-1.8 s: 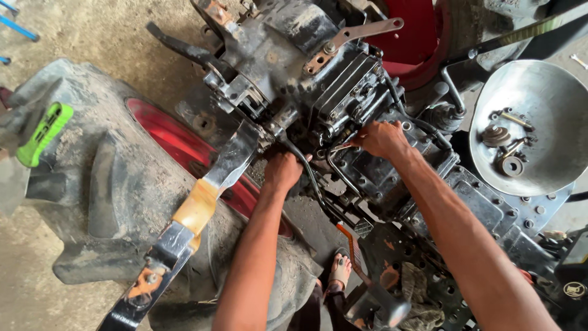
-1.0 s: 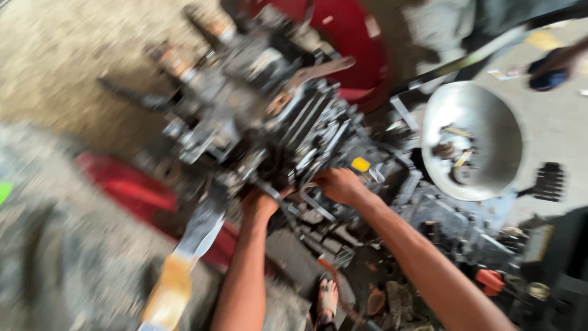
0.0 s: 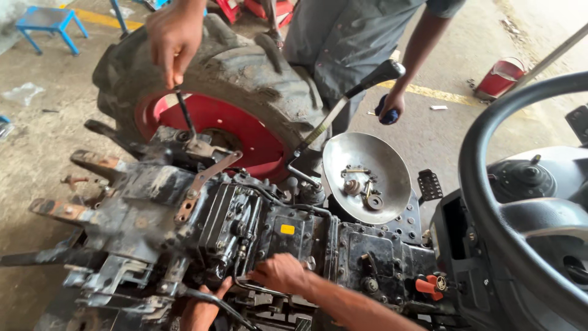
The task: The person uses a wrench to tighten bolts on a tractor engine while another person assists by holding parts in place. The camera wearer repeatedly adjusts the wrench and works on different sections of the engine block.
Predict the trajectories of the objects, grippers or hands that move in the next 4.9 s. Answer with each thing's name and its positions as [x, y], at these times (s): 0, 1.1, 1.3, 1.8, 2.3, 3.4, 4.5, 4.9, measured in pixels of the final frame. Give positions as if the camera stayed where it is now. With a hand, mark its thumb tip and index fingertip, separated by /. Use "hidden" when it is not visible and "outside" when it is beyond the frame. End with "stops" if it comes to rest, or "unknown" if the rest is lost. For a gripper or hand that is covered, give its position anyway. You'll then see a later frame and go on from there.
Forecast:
silver combination wrench: [276, 271] [277, 275] [263, 249] [261, 250] [264, 253] [268, 257] [275, 284] [260, 246]
left hand: [229, 282]/[211, 299] [230, 283]/[212, 303] [233, 286]/[213, 293] [230, 289]/[207, 298] [232, 290]/[209, 288] [228, 284]/[220, 308] [229, 280]/[221, 306] [229, 281]/[213, 294]
right hand: [249, 276]/[264, 281] [249, 283]/[271, 289] [235, 268]/[248, 258] [238, 271]/[249, 264] [250, 273]/[263, 264] [251, 269]/[257, 267] [257, 279]/[272, 290] [240, 266]/[241, 259]

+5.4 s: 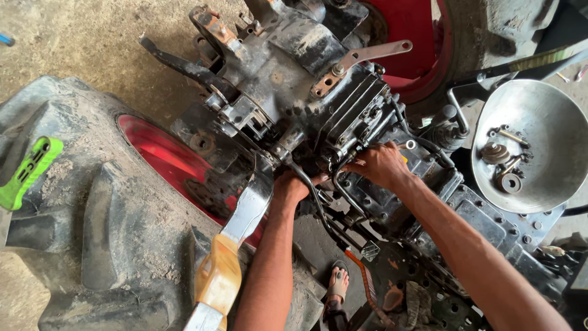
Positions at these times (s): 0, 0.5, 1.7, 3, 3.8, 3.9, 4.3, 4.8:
silver combination wrench: [374, 160] [369, 186] [369, 171] [364, 213] [375, 185] [375, 172] [375, 199] [374, 205]
left hand: [325, 177]/[305, 173] [318, 186]/[300, 172] [317, 185]/[291, 189] [321, 183]/[299, 175] [322, 184]/[296, 182] [322, 184]/[298, 182] [324, 183]/[299, 183] [326, 183]/[301, 179]
right hand: [344, 166]/[349, 158] [346, 185]/[349, 184] [343, 179]/[353, 181] [343, 193]/[347, 196] [346, 182]/[344, 185] [349, 176]/[355, 175] [351, 190]/[353, 195] [351, 194]/[356, 205]

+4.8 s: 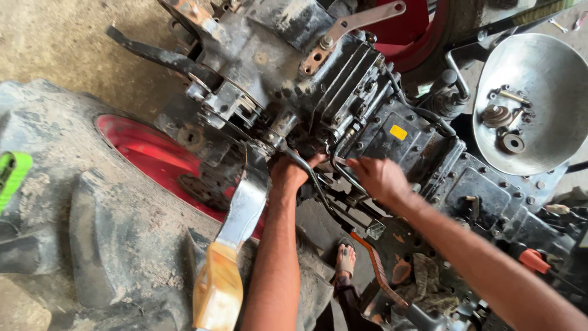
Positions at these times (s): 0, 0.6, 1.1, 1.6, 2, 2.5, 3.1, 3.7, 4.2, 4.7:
silver combination wrench: [375, 175] [382, 172] [366, 179] [371, 129] [373, 172] [362, 180] [366, 177] [360, 183] [365, 180] [371, 165]
left hand: [323, 157]/[297, 156] [323, 154]/[299, 153] [320, 149]/[300, 152] [319, 145]/[303, 153] [324, 150]/[300, 144] [323, 151]/[311, 146] [326, 150]/[312, 145] [322, 153]/[307, 146] [322, 157]/[305, 145] [324, 155]/[303, 148]
right hand: [349, 167]/[356, 177] [350, 163]/[360, 175] [351, 163]/[355, 167] [343, 139]/[346, 133] [348, 162]/[357, 174] [343, 163]/[351, 181] [346, 161]/[352, 177] [352, 168]/[346, 161] [345, 170]/[343, 174] [347, 167]/[346, 164]

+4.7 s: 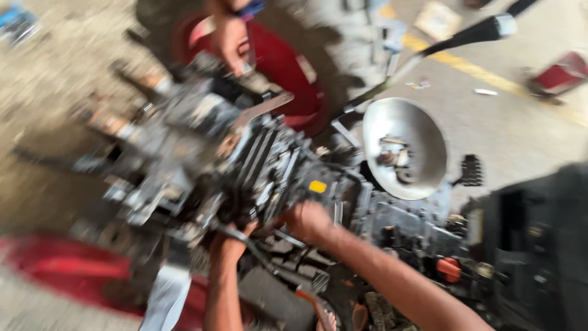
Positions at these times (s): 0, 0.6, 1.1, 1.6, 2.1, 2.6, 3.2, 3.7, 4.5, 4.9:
silver combination wrench: [300, 222] [299, 237] [297, 204] [307, 203] [304, 218] [307, 227] [308, 226] [301, 240] [307, 208] [296, 201]
left hand: [258, 223]/[239, 221] [255, 223]/[234, 234] [253, 223]/[232, 236] [263, 224]/[240, 222] [259, 226]/[237, 228] [259, 223]/[238, 231] [261, 224]/[235, 229] [259, 222]/[247, 230] [252, 212]/[238, 216] [254, 210]/[244, 212]
right hand: [279, 229]/[279, 226] [277, 227]/[277, 231] [273, 215]/[283, 215] [281, 213]/[291, 210] [283, 221]/[293, 226] [281, 226]/[289, 233] [283, 227]/[289, 230] [282, 228]/[295, 238] [285, 216]/[292, 217] [274, 211]/[275, 209]

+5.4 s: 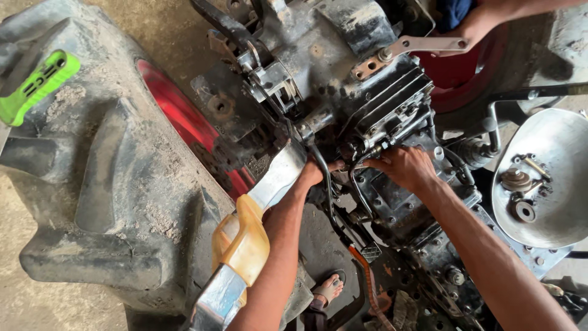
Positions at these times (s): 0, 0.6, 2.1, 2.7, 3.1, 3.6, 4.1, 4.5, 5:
silver combination wrench: [398, 161] [373, 199] [401, 158] [397, 157] [396, 190] [394, 193] [380, 196] [399, 158] [397, 173]
left hand: [344, 165]/[331, 143] [346, 162]/[329, 147] [344, 164]/[333, 140] [343, 163]/[327, 139] [347, 163]/[336, 153] [346, 161]/[338, 153] [345, 164]/[332, 151] [341, 161]/[332, 149] [342, 161]/[332, 145]
right hand: [372, 166]/[381, 165] [368, 183]/[359, 174] [373, 158]/[375, 156] [367, 159]/[374, 159] [368, 174]/[372, 185] [370, 177]/[373, 190] [368, 179]/[366, 191] [373, 159]/[376, 159] [370, 170]/[380, 175]

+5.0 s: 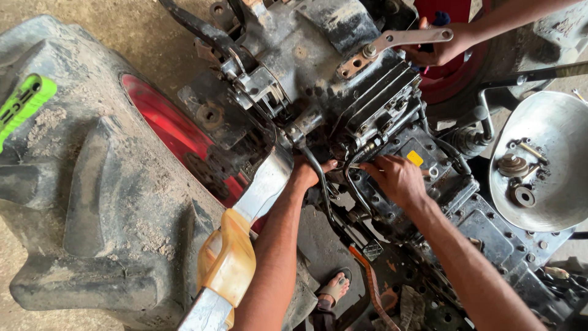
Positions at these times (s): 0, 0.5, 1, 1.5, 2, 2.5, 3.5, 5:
silver combination wrench: [391, 170] [393, 174] [391, 175] [396, 164] [397, 149] [392, 175] [376, 203] [388, 180]
left hand: [336, 163]/[324, 148] [333, 150]/[304, 147] [338, 161]/[322, 147] [334, 154]/[325, 142] [339, 160]/[325, 147] [336, 169]/[324, 149] [334, 164]/[315, 153] [332, 162]/[311, 152]
right hand: [364, 170]/[374, 174] [369, 167]/[372, 175] [368, 166]/[368, 173] [368, 167]/[375, 176] [371, 159]/[376, 152] [368, 174]/[371, 177] [365, 183]/[376, 201] [365, 175]/[376, 182]

